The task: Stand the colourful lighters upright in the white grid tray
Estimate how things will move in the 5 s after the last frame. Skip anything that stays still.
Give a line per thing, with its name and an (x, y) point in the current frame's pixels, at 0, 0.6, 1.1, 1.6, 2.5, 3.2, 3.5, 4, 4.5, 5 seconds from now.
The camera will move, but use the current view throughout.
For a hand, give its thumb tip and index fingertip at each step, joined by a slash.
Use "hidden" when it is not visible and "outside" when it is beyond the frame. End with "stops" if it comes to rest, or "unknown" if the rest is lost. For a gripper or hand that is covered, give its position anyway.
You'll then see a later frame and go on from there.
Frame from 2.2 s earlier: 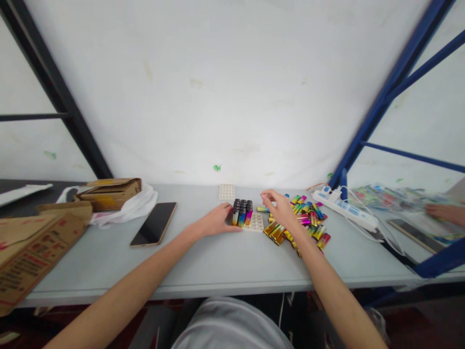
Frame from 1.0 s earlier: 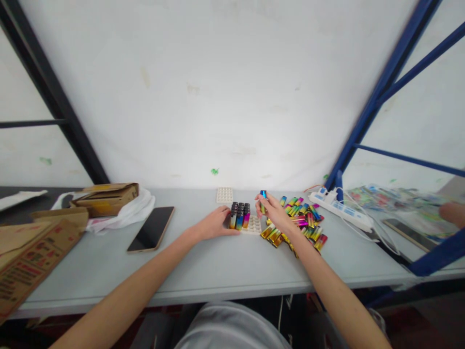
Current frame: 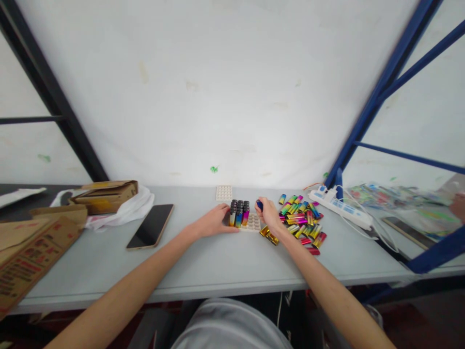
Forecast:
blue and gold lighter: (260, 206) (258, 207) (246, 219) (245, 222) (240, 222) stops
magenta and gold lighter: hidden hidden hidden hidden (276, 213) (273, 196) (268, 198) (267, 204) (263, 205) (261, 202)
right hand: (258, 198)/(261, 212) (257, 197)/(253, 201) (246, 213)/(247, 212) (249, 211)/(249, 207) (274, 217)/(275, 217) (271, 195)/(272, 193) (268, 192)/(265, 195) (264, 192)/(268, 209) (259, 195)/(263, 211) (259, 193)/(253, 202)

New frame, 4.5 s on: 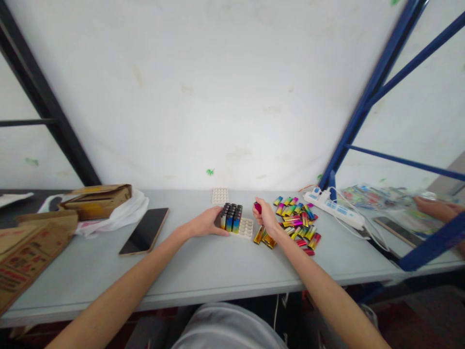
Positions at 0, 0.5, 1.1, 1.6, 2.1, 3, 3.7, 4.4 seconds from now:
magenta and gold lighter: (259, 207) (257, 204) (246, 214) stops
silver and gold lighter: (259, 234) (259, 234) (259, 234) (260, 235) (261, 226) hidden hidden (250, 218)
right hand: (255, 198)/(259, 213) (254, 195)/(249, 204) (245, 216)/(245, 212) (264, 230)/(260, 229) (263, 223)/(263, 221) unknown

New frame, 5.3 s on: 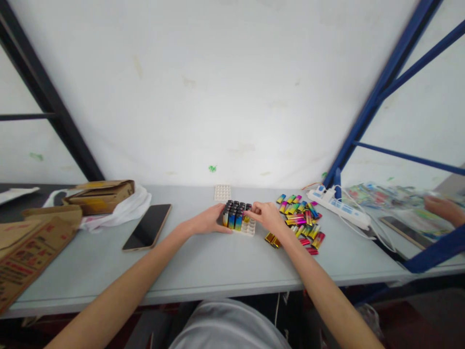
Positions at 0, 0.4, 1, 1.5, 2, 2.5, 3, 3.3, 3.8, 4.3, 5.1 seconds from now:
blue and gold lighter: hidden hidden hidden hidden hidden hidden (315, 209) (311, 203) (297, 192) (264, 199) (264, 198)
right hand: (244, 211)/(253, 217) (281, 188)/(281, 188) unknown

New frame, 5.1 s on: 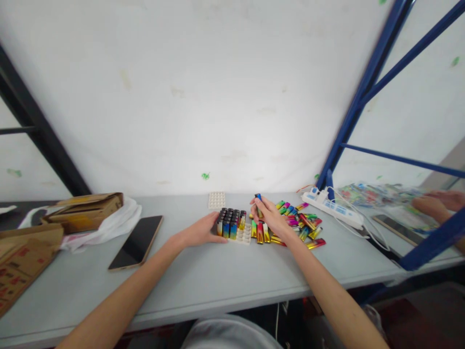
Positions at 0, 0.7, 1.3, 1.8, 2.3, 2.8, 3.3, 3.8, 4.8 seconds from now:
blue and gold lighter: (259, 205) (259, 210) (259, 205) (248, 221) (243, 224) stops
right hand: (255, 200)/(252, 207) (252, 208)/(258, 218) (253, 204)/(254, 211) (247, 216)/(258, 226) (248, 216)/(256, 224) (256, 217)/(258, 215) (260, 209)/(258, 212) (254, 205)/(255, 211) (253, 208)/(258, 218)

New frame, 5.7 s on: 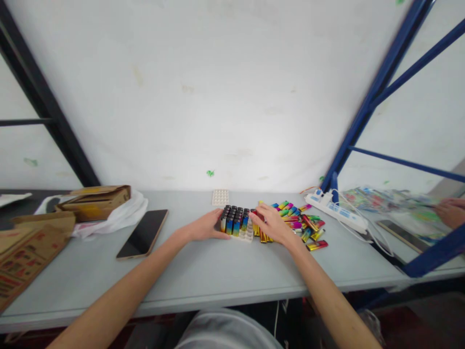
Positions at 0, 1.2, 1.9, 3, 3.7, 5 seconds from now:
red and gold lighter: (254, 217) (244, 225) (244, 225) (244, 225) (244, 225) hidden
green and gold lighter: hidden (257, 222) (258, 213) (263, 208) (256, 211) (244, 226)
right hand: (250, 213)/(257, 222) (253, 219)/(255, 214) (254, 205)/(255, 208) (254, 207)/(263, 218) (253, 206)/(253, 215) (240, 227)/(248, 231)

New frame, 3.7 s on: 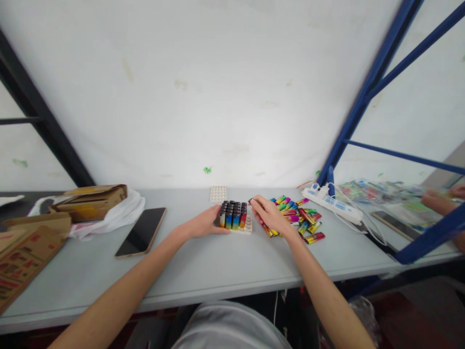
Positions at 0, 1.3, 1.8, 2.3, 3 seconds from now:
green and gold lighter: (254, 207) (242, 221) stops
yellow-gold lighter: hidden (258, 201) (258, 201) (258, 201) (256, 192)
right hand: (250, 202)/(250, 211) (237, 223)/(246, 227) (242, 227)/(249, 229) (257, 203)/(257, 199) (257, 192)/(254, 195)

